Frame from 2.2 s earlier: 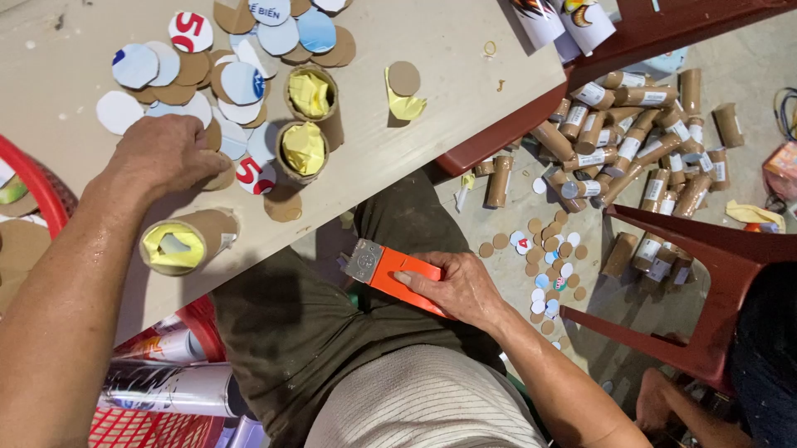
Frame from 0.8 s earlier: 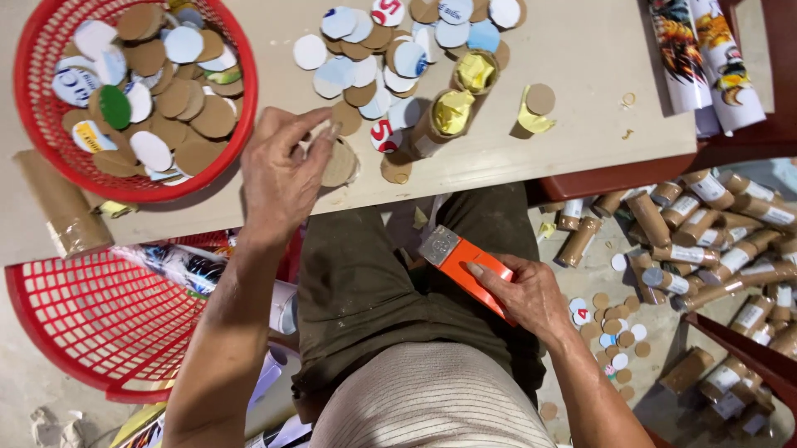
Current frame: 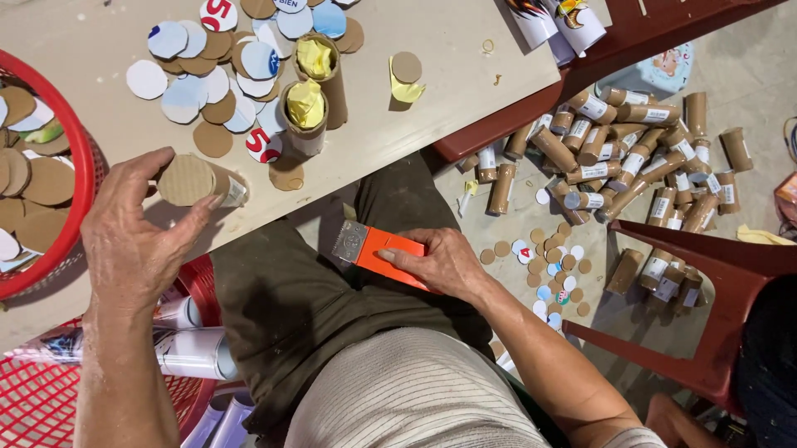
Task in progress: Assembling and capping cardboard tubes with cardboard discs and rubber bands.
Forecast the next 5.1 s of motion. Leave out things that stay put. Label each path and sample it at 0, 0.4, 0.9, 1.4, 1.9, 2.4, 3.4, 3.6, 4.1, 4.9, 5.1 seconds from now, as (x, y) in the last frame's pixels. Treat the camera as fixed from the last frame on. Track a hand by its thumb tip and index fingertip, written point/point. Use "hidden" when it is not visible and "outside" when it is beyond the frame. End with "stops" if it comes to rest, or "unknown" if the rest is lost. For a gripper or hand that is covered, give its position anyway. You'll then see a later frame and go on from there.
orange tape dispenser: (384, 253) (362, 280) (346, 300) (333, 210) (278, 195) (267, 189) (358, 230) (340, 250) (305, 260) (299, 187) (298, 191)
cardboard tube with yellow stuffing: (209, 185) (209, 185) (209, 185) (209, 185) (198, 172) (175, 168) (228, 152) (219, 166) (219, 166) (219, 166) (224, 178)
brown cardboard disc: (186, 180) (186, 180) (186, 180) (186, 180) (181, 169) (167, 163) (219, 145) (211, 159) (211, 159) (211, 159) (218, 171)
left hand: (220, 205)/(170, 163) (217, 259)/(219, 230) (274, 274)/(302, 275) (100, 113)/(115, 121) (162, 149)/(167, 141) (203, 165)/(170, 150) (246, 216)/(121, 97) (229, 235)/(252, 222) (186, 234)/(247, 252) (161, 156)/(175, 155) (173, 161)/(146, 145)
right hand: (386, 257)/(395, 247) (372, 286)/(377, 259) (356, 322)/(359, 274) (339, 219)/(345, 188) (285, 204)/(305, 195) (268, 196)/(285, 177) (365, 236)/(376, 209) (346, 260)/(347, 225) (312, 274)/(314, 235) (301, 196)/(331, 187) (294, 196)/(315, 183)

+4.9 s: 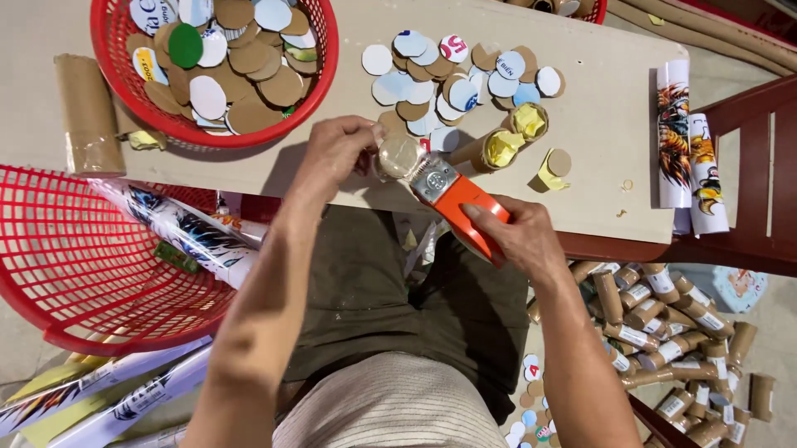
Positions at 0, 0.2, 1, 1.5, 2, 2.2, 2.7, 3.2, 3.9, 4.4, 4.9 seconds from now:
orange tape dispenser: (461, 205) (461, 208) (469, 246) (611, 183) (589, 172) stops
cardboard tube with yellow stuffing: (395, 161) (396, 167) (403, 150) (381, 146) (487, 296) (513, 339) (542, 350) hidden hidden hidden hidden
brown cardboard disc: (400, 154) (403, 161) (404, 142) (383, 132) (494, 249) (536, 290) hidden hidden hidden hidden hidden
cardboard tube with yellow stuffing: (488, 153) (488, 153) (488, 153) (488, 153) (488, 153) (488, 153) (483, 173) (453, 164) (397, 166) (418, 175) (417, 166)
brown cardboard disc: (435, 191) (435, 191) (435, 191) (435, 191) (435, 191) (435, 191) hidden hidden (432, 194) (473, 167) (448, 164)
left hand: (378, 129)/(381, 133) (385, 138)/(363, 115) (433, 160)/(401, 127) (419, 158)/(393, 140) (510, 288)/(501, 269) (518, 309)/(487, 283) (495, 199)/(476, 159) (470, 190)/(443, 141) (409, 184)/(378, 150) (428, 208)/(405, 145) (430, 193)/(431, 166)
right hand: (469, 213)/(479, 218) (466, 211)/(472, 209) (470, 253)/(498, 256) (590, 205)/(632, 191) (529, 289)/(524, 253) (509, 335)/(506, 311) (549, 351)/(541, 348) (677, 345)/(693, 353) (421, 197)/(447, 189) (481, 171)/(475, 164) (462, 161)/(461, 152)

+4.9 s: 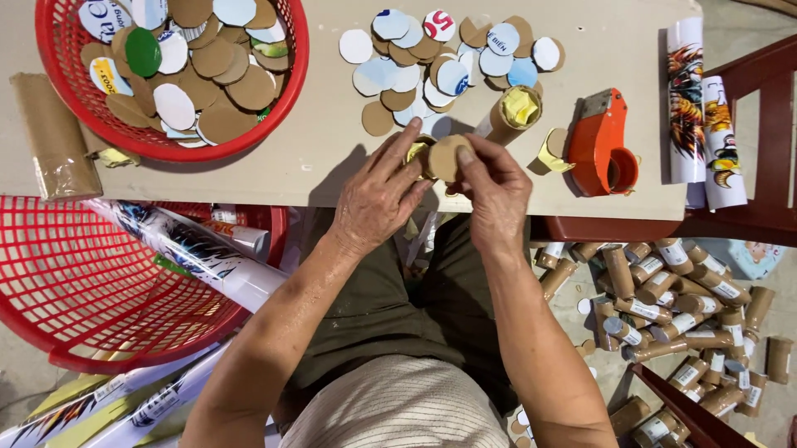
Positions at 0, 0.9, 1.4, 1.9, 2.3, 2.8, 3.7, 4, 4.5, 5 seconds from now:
orange tape dispenser: (600, 144) (600, 144) (607, 147) (620, 159) (543, 298) (530, 257) (474, 223) (472, 224) (484, 199) (512, 257)
brown cardboard disc: (450, 158) (426, 161) (434, 161) (434, 161) (434, 161) (434, 161) (434, 161) (434, 161) (426, 165) (434, 165)
left hand: (432, 187)/(432, 158) (431, 203)/(408, 138) (424, 281)/(378, 191) outside/(472, 369) (517, 230)/(520, 243) (433, 163)/(432, 173) (400, 146)/(400, 158) (400, 147)/(368, 98) (448, 179)/(425, 139) (408, 194)/(451, 136)
right hand: (464, 153)/(463, 142) (446, 154)/(440, 149) (583, 170)/(636, 166) (618, 181)/(660, 165) (571, 345)/(585, 286) (552, 275)/(554, 252) (488, 226)/(496, 225) (486, 226)/(488, 229) (479, 203)/(512, 213) (532, 260)/(531, 258)

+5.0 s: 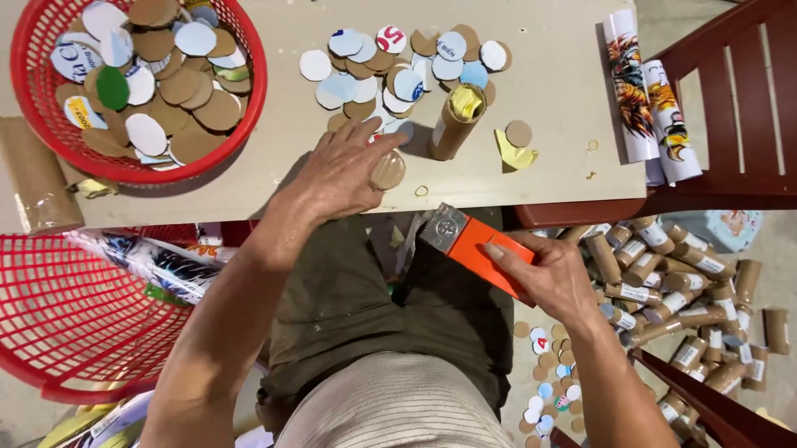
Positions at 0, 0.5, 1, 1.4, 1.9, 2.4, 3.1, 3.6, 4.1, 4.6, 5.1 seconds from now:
orange tape dispenser: (479, 249) (478, 258) (451, 262) (451, 277) (475, 232) (447, 216) (475, 236) (493, 256) (489, 254) (517, 219) (490, 129)
cardboard tube with yellow stuffing: (385, 172) (374, 174) (374, 174) (374, 174) (374, 174) (374, 174) (372, 177) (361, 161) (373, 163) (372, 162) (433, 246)
brown cardboard disc: (387, 169) (377, 169) (377, 169) (377, 169) (377, 169) (377, 169) (373, 173) (383, 134) (380, 148) (376, 163) (411, 212)
left hand: (367, 200)/(400, 138) (391, 222)/(402, 212) (396, 231)/(411, 235) (391, 235)/(403, 248) (342, 119)/(346, 132) (347, 157)/(306, 122) (402, 177)/(360, 144) (370, 196)/(335, 150) (360, 181)/(372, 133) (402, 182)/(371, 150) (446, 228)/(427, 216)
right hand: (490, 248)/(494, 247) (496, 262)/(492, 245) (461, 280)/(471, 248) (464, 289)/(465, 262) (485, 236)/(490, 221) (450, 216)/(459, 212) (478, 240)/(505, 222) (505, 261)/(518, 255) (501, 256)/(508, 252) (533, 220)/(537, 222) (485, 166)/(514, 134)

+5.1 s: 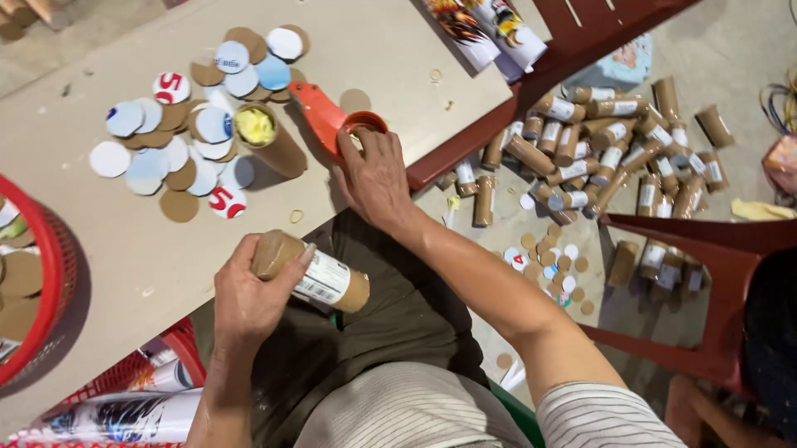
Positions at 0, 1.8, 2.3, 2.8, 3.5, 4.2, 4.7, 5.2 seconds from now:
cardboard tube with yellow stuffing: hidden hidden (421, 234) (209, 208) (216, 224) (216, 224) (209, 211) (200, 218)
pale blue and brown cardboard disc: (144, 173) (144, 173) (144, 173) (144, 173) (124, 178) (204, 215) (196, 202) (184, 211)
right hand: (338, 165)/(347, 123) (429, 190)/(445, 182) (408, 260)/(428, 216) (216, 237)/(237, 193) (326, 285)/(332, 238) (243, 237)/(251, 175) (222, 223)/(226, 176) (323, 155)/(346, 114)

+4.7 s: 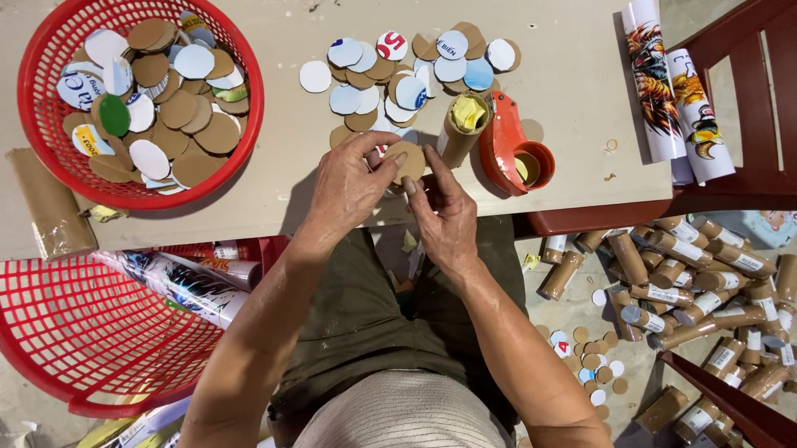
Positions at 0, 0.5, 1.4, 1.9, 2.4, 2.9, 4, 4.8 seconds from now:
orange tape dispenser: (512, 148) (510, 141) (491, 294) (520, 252) (508, 236) (469, 210) (449, 161) (530, 252)
cardboard tube with yellow stuffing: (401, 172) (395, 174) (395, 174) (395, 174) (395, 174) (395, 174) (407, 153) (408, 170)
pale blue and brown cardboard disc: (403, 162) (398, 166) (398, 166) (398, 166) (398, 166) (398, 166) (409, 146) (409, 163)
left hand: (400, 161)/(396, 142) (388, 154)/(379, 138) (437, 256)/(447, 271) (350, 130)/(359, 143) (370, 119)/(372, 138) (371, 155)/(380, 148) (428, 156)/(404, 122) (416, 206)/(424, 120)
right hand: (408, 186)/(425, 149) (505, 164)/(549, 140) (504, 350)/(514, 272) (519, 278)/(523, 248) (511, 235)/(518, 235) (463, 218)/(488, 216) (448, 178)/(494, 179) (536, 270)/(557, 286)

